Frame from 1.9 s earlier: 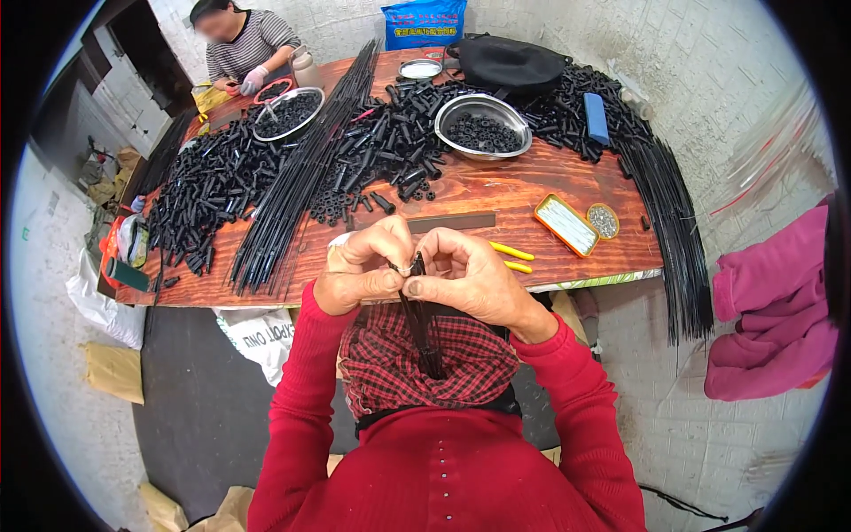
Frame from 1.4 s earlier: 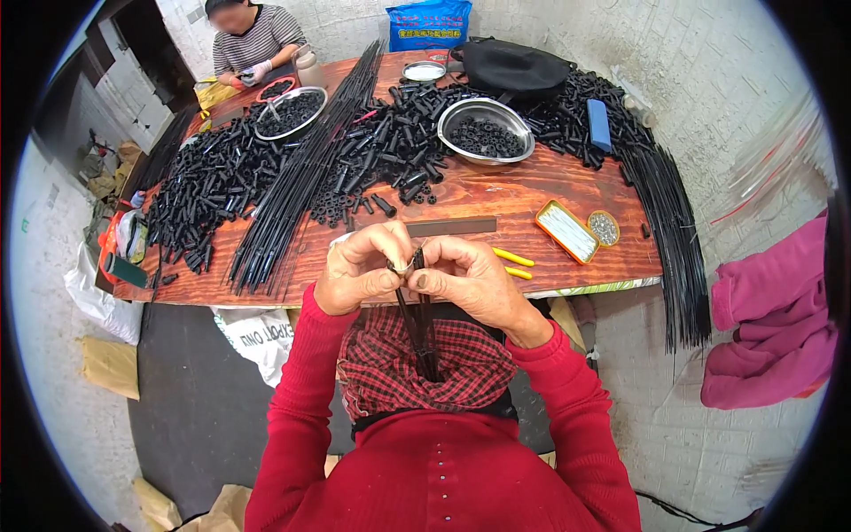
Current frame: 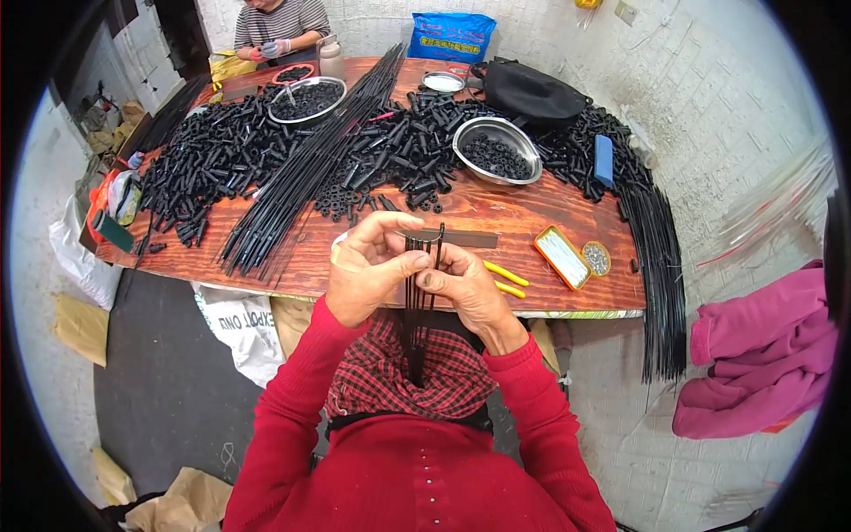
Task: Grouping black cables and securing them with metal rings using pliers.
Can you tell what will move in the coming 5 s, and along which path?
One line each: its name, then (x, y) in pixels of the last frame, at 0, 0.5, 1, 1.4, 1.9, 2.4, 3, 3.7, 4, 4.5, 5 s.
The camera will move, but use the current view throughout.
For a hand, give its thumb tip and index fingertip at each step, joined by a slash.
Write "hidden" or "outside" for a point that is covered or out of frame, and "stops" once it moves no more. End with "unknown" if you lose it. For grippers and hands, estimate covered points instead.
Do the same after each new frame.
bundle of thin black rods threaded on wire: (418, 313) (419, 316) (438, 306) (467, 300) (471, 298) (471, 301) (479, 296) (463, 299) (429, 310) (417, 315) (420, 313)
steel bowl of black plastic rings: (497, 152) (497, 152) (497, 152) (504, 150) (488, 170) (483, 169) stops
small black plastic ring cap: hidden hidden hidden hidden hidden hidden hidden (453, 197) (426, 218) (416, 232) (415, 228)
left hand: (424, 261)/(417, 223) (412, 269)/(410, 226) (417, 255)/(411, 242) (471, 164)/(472, 179) (460, 190)/(461, 194) (435, 164)/(430, 147) (467, 181)/(464, 171) (444, 196)/(458, 187) (411, 211)/(431, 199) (401, 237)/(423, 217) (400, 234)/(423, 213)
right hand: (422, 274)/(422, 268) (420, 285)/(416, 279) (430, 280)/(418, 268) (468, 281)/(457, 270) (487, 279)/(476, 275) (478, 287)/(468, 279) (487, 286)/(479, 277) (470, 277)/(458, 268) (434, 286)/(425, 278) (422, 288)/(412, 277) (427, 287)/(413, 271)

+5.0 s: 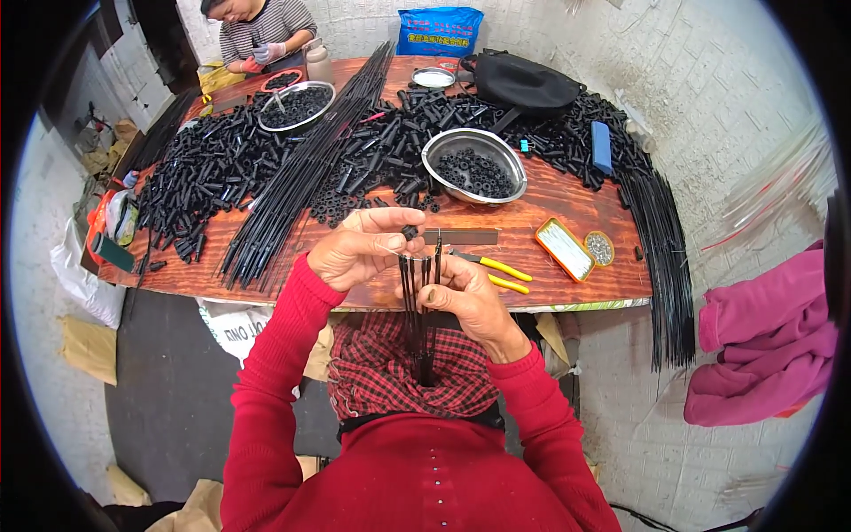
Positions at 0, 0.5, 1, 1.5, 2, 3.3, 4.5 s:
small black plastic ring cap: (410, 233) (412, 229) (418, 234) (419, 245) (422, 252) (410, 262) (415, 262)
left hand: (394, 240)/(417, 217) (400, 235)/(422, 211) (400, 239)/(421, 216) (400, 250)/(417, 228) (405, 258)/(419, 242) (394, 275)/(402, 240) (402, 264)/(433, 222)

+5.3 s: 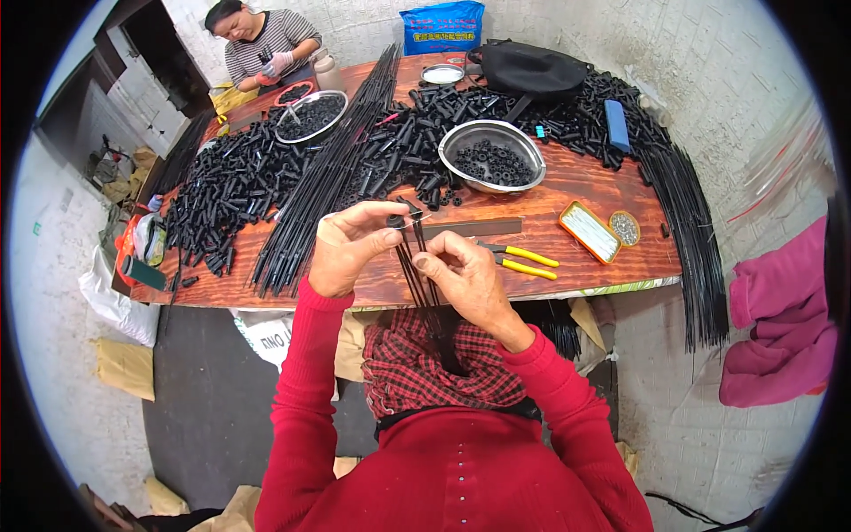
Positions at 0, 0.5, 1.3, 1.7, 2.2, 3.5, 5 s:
small black plastic ring cap: (396, 222) (402, 225) (394, 221) (387, 222) (381, 229) (434, 230) (403, 247)
left hand: (398, 237)/(402, 210) (404, 244)/(407, 212) (404, 234)/(404, 200) (399, 235)/(402, 206) (390, 247)/(400, 210) (446, 247)/(446, 223) (414, 264)/(419, 233)
right hand: (420, 258)/(426, 260) (418, 259)/(428, 265) (409, 256)/(423, 258) (403, 259)/(428, 270) (392, 267)/(388, 288) (456, 241)/(462, 226) (531, 174)/(524, 179)

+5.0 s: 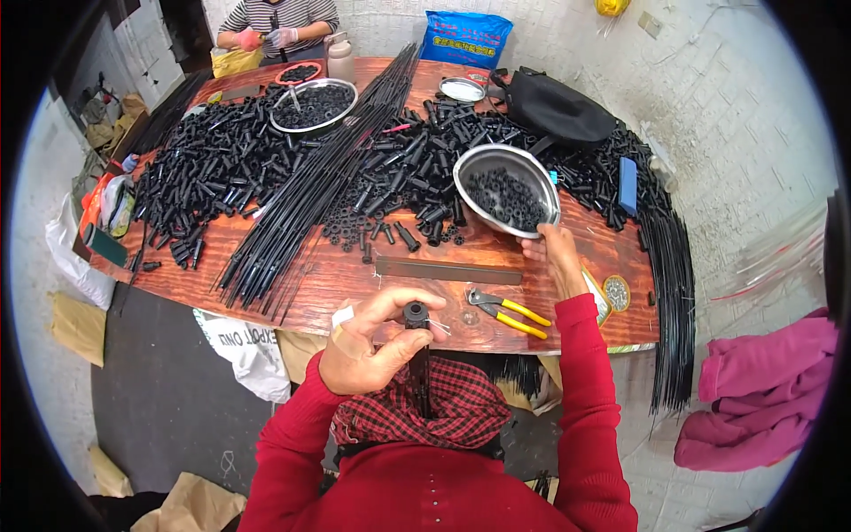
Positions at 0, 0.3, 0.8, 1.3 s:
steel bowl of black plastic rings: (507, 192) (464, 153) (438, 137) (441, 148)
small black plastic ring cap: (416, 314) (413, 306) (403, 300) (403, 280)
left hand: (427, 335)/(437, 301) (424, 327)/(430, 297) (414, 320)/(420, 292) (417, 300)/(421, 271)
right hand: (539, 223)/(530, 225) (504, 179)/(497, 183) (481, 156)/(468, 170) (469, 259)/(454, 251)

